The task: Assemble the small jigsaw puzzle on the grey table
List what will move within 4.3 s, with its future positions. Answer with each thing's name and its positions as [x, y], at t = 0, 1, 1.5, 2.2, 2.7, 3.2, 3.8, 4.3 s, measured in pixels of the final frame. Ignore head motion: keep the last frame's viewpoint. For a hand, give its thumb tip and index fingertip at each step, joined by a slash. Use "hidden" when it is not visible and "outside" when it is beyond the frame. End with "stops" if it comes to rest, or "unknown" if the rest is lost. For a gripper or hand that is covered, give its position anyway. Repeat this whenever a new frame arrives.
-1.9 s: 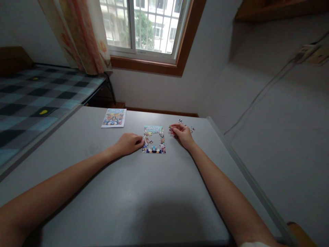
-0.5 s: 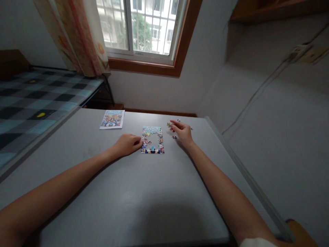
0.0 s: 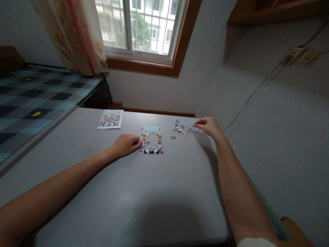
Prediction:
orange patterned jigsaw piece: [193, 126] [186, 139] stops
multicolored jigsaw piece: [181, 128] [181, 128] [181, 127] [179, 128] [173, 120] [152, 133] stops
right hand: [192, 125]/[193, 126] [182, 125]/[181, 123] [180, 126]/[179, 125] [178, 128]/[178, 126] [174, 121]/[172, 120] [152, 133]/[150, 133] [153, 134]/[148, 133] [156, 132]/[149, 130]

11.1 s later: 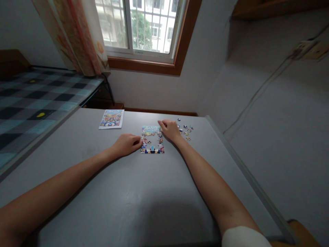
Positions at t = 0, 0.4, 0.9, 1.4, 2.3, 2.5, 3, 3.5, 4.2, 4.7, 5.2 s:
right hand: [159, 121]/[160, 127] [178, 111]/[177, 114] [191, 122]/[189, 121] [188, 130]/[188, 129] [187, 129]/[185, 127] [188, 121]/[187, 121] [179, 125]/[178, 125] [178, 127]/[178, 126] [175, 131]/[177, 131] [180, 125]/[179, 126] [176, 129]/[176, 129]

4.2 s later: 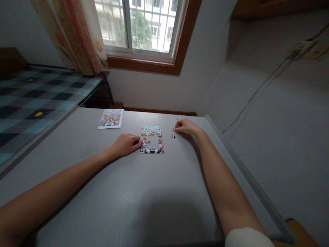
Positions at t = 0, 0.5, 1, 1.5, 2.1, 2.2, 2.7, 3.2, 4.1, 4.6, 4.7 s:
pale patterned jigsaw piece: [174, 130] [170, 131] [170, 131] [170, 131] [163, 129] [159, 130] [149, 136] stops
right hand: [175, 131]/[176, 131] [180, 125]/[179, 126] [176, 129]/[176, 129] [172, 133]/[173, 133] [165, 130]/[164, 130] [160, 131]/[159, 131] [150, 135]/[147, 136] [150, 135]/[146, 136] [148, 132]/[145, 132] [148, 134]/[149, 134] [148, 134]/[148, 134]

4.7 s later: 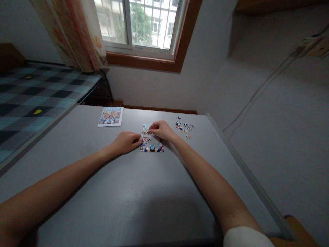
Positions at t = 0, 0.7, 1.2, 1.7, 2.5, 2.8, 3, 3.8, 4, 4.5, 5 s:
left hand: [143, 140]/[136, 145] [142, 140]/[136, 145] [142, 140]/[138, 143] [142, 140]/[145, 135] stops
right hand: [148, 132]/[149, 132] [147, 134]/[147, 134] [152, 130]/[151, 130] [151, 133]/[150, 134] [153, 132]/[153, 133] [154, 134]/[152, 134] [153, 133]/[152, 134] [152, 130]/[155, 132] [182, 112]/[182, 117] [198, 124]/[197, 127] [197, 125]/[196, 127]

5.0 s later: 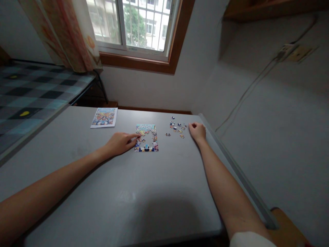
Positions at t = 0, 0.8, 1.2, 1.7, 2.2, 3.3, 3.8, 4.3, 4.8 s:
orange patterned jigsaw piece: [182, 137] [182, 137] [174, 124] [166, 126] stops
right hand: [190, 125]/[189, 127] [183, 140]/[184, 138] [175, 126]/[176, 124] [167, 127]/[167, 125] stops

